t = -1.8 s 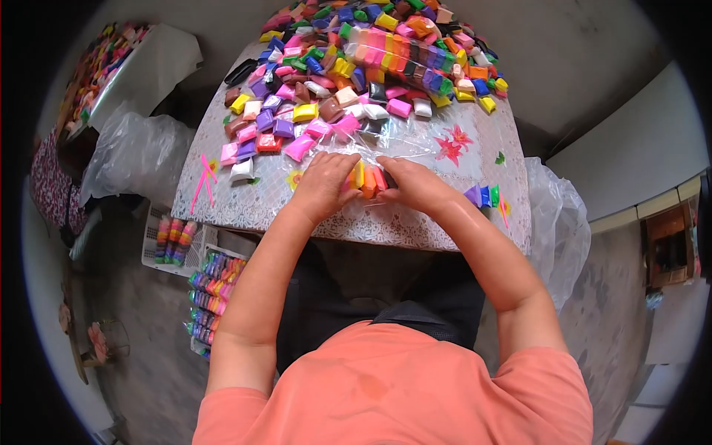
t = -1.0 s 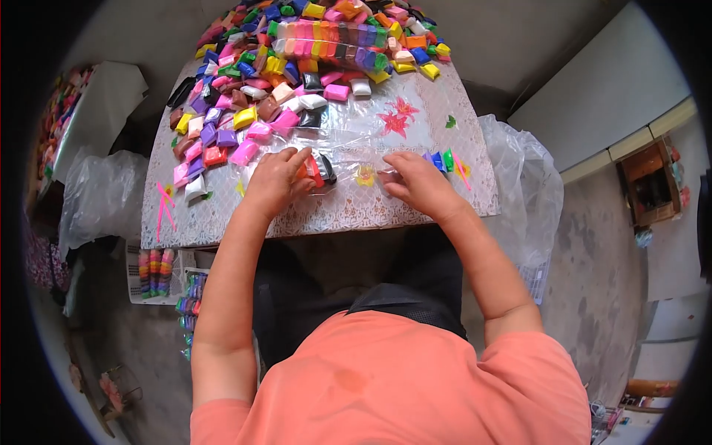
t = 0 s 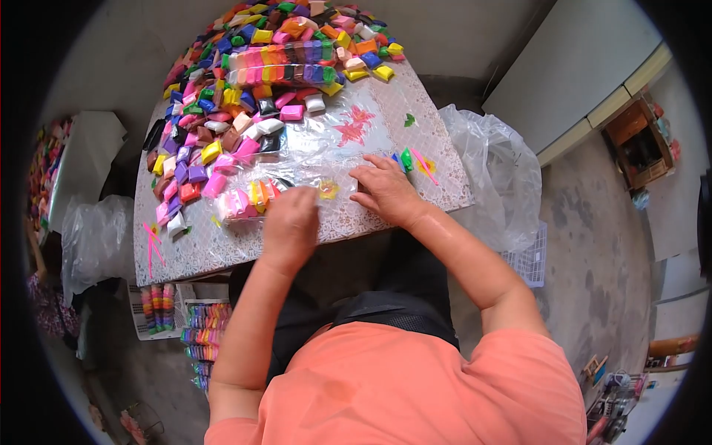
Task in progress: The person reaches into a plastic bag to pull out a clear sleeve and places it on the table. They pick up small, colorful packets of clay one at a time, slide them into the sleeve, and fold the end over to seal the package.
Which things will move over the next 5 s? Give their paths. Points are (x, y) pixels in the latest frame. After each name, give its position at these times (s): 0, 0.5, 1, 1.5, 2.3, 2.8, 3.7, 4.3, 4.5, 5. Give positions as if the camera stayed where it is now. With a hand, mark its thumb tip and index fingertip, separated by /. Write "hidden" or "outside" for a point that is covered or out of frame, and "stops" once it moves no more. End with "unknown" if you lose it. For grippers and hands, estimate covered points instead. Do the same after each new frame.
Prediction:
bunch of brown, purple, blue and green clay packets: (397, 164) (388, 168) (380, 173) (368, 171) (295, 174) (298, 173) (296, 179) (324, 172) (325, 180) (319, 182)
left hand: (314, 214)/(314, 189) (372, 190)/(364, 162) (372, 188)/(374, 168) (321, 203)/(306, 178) (313, 223)/(306, 192) (296, 222)/(292, 200) (287, 196)/(279, 168) (321, 187)/(323, 167) (315, 181)/(322, 170) (307, 181)/(319, 170)
right hand: (356, 197)/(354, 176) (398, 166)/(402, 131) (377, 189)/(367, 159) (358, 176)/(356, 157) (295, 182)/(279, 165) (297, 178)/(288, 169) (304, 194)/(274, 165) (331, 163)/(337, 164) stops

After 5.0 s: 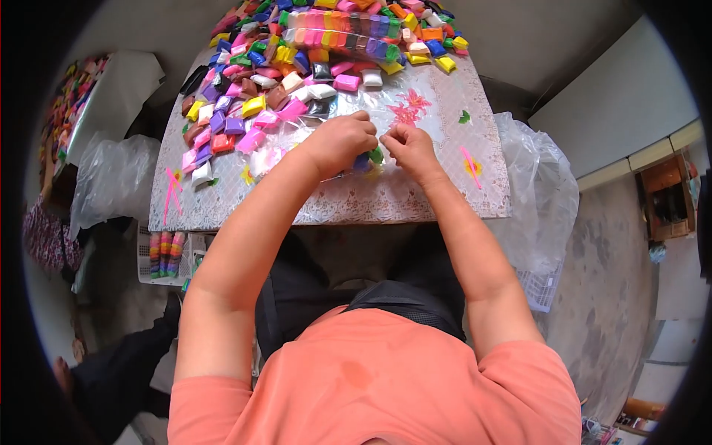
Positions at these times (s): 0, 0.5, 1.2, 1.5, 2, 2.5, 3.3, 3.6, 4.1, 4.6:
clear sleeve with colorful clay packets: (314, 158) (314, 161) (316, 158) (318, 157) (315, 158) (317, 159) (317, 159) (322, 164) (347, 183) (342, 182)
bunch of brown, purple, blue and green clay packets: (366, 159) (365, 163) (369, 153) (361, 151) (361, 153) (361, 155) (355, 154) (360, 158) (391, 175) (390, 177)
left hand: (354, 156)/(370, 148) (357, 154)/(374, 148) (356, 159)/(358, 156) (347, 166)/(346, 144) (353, 163)/(352, 133) (354, 172)/(353, 143) (279, 179)/(258, 135) (283, 187)/(268, 163) (304, 183)/(289, 165) (310, 200)/(272, 174)
right hand: (380, 139)/(386, 144) (383, 137)/(384, 143) (383, 139)/(383, 143) (386, 140)/(385, 143) (377, 168)/(378, 146) (380, 169)/(381, 146) (357, 173)/(374, 127) (364, 176)/(371, 145) (393, 174)/(399, 158) (346, 176)/(344, 145)

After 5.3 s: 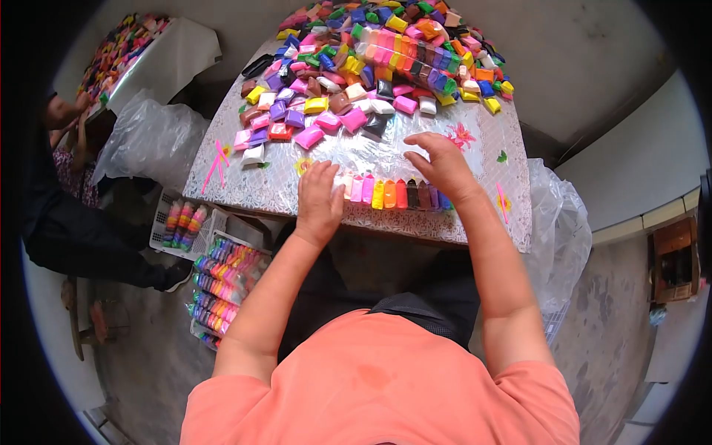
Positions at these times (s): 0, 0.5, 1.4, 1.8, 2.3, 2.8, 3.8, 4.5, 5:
clear sleeve with colorful clay packets: (392, 192) (388, 192) (383, 189) (387, 189) (385, 191) (390, 196) (408, 197) (398, 196) (395, 193)
left hand: (341, 188)/(337, 167) (340, 162)/(341, 157) (410, 201)/(383, 192) (416, 202)/(391, 199) (416, 203)/(397, 198) (406, 199)/(392, 170) (394, 216)/(399, 184) (417, 213)/(421, 190) (416, 218)/(422, 198)
right hand: (408, 158)/(408, 144) (382, 164)/(369, 154) (368, 160)/(366, 158) (368, 151)/(364, 150) (389, 140)/(390, 139) (418, 203)/(420, 176) (433, 219)/(430, 195) (441, 224)/(432, 180) (438, 221)/(439, 189)

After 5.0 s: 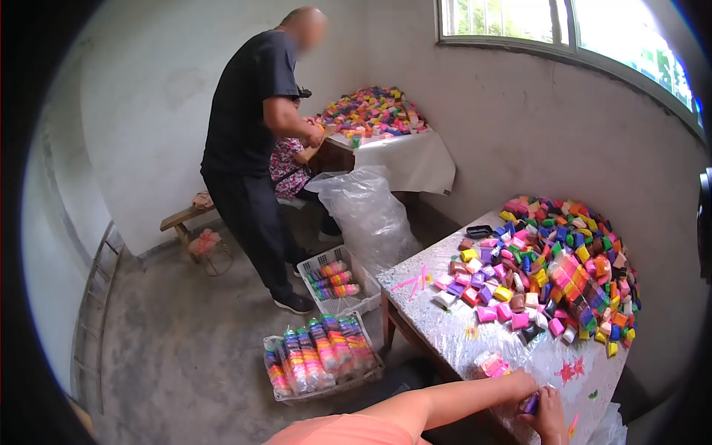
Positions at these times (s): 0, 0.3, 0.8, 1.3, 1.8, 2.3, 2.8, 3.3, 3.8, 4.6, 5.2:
left hand: (511, 408)/(525, 397) (512, 409)/(525, 397) (496, 398)/(521, 375) (504, 392)/(520, 378) (504, 396)/(518, 378) (479, 382)/(507, 354) (485, 379)/(505, 356) (494, 343)/(489, 328) (497, 331)/(496, 334) (499, 329)/(498, 331) (493, 328)/(493, 327)
right hand: (523, 417)/(540, 395) (523, 421)/(538, 400) (519, 418)/(538, 391) (514, 411)/(531, 383) (512, 408)/(530, 381) (537, 427)/(546, 419) (529, 405)/(543, 390) (552, 392)/(555, 393) (559, 389)/(557, 390) (562, 383)/(559, 383) (561, 384)/(559, 383)

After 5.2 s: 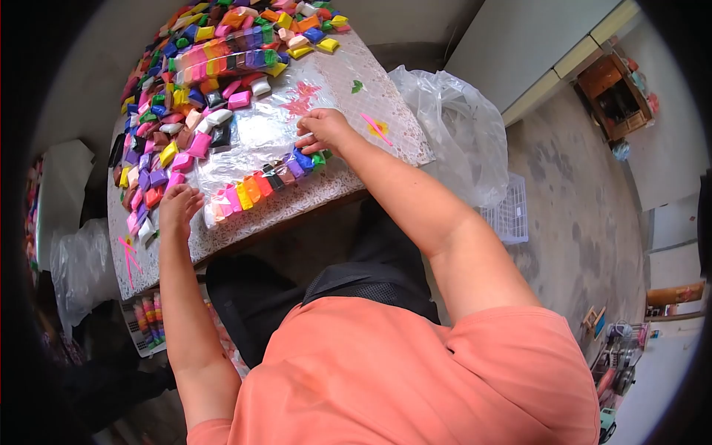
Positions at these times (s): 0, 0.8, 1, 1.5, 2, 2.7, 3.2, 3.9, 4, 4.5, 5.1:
left hand: (187, 188)/(188, 186) (377, 229)/(423, 199) (383, 233)/(418, 213) (417, 204)/(412, 196) (418, 196)/(415, 190) (281, 250)/(279, 255) (201, 214)/(192, 214) (208, 192)/(203, 192) (207, 195)/(202, 193) (274, 188)/(263, 166) (309, 179)/(300, 160)

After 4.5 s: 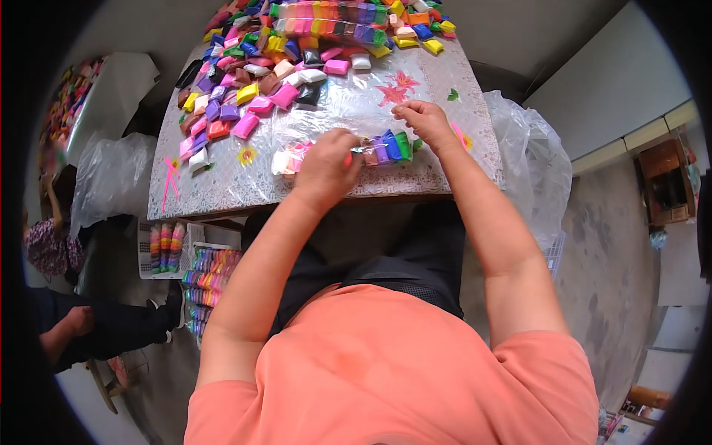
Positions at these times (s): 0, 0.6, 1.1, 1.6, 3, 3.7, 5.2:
bunch of brown, purple, blue and green clay packets: (388, 148) (397, 152) (404, 151) (401, 151) (387, 151) (384, 148) (395, 140)
left hand: (360, 164)/(357, 139) (391, 167)/(389, 146) (405, 167)/(389, 142) (403, 169)/(390, 143) (278, 136)/(267, 120) (263, 128)/(266, 126) (343, 172)/(338, 142)
right hand: (396, 109)/(393, 110) (396, 105)/(392, 110) (394, 107)/(389, 111) (398, 107)/(394, 111) (400, 119)/(396, 119) (402, 114)/(397, 116) (358, 159)/(351, 148)

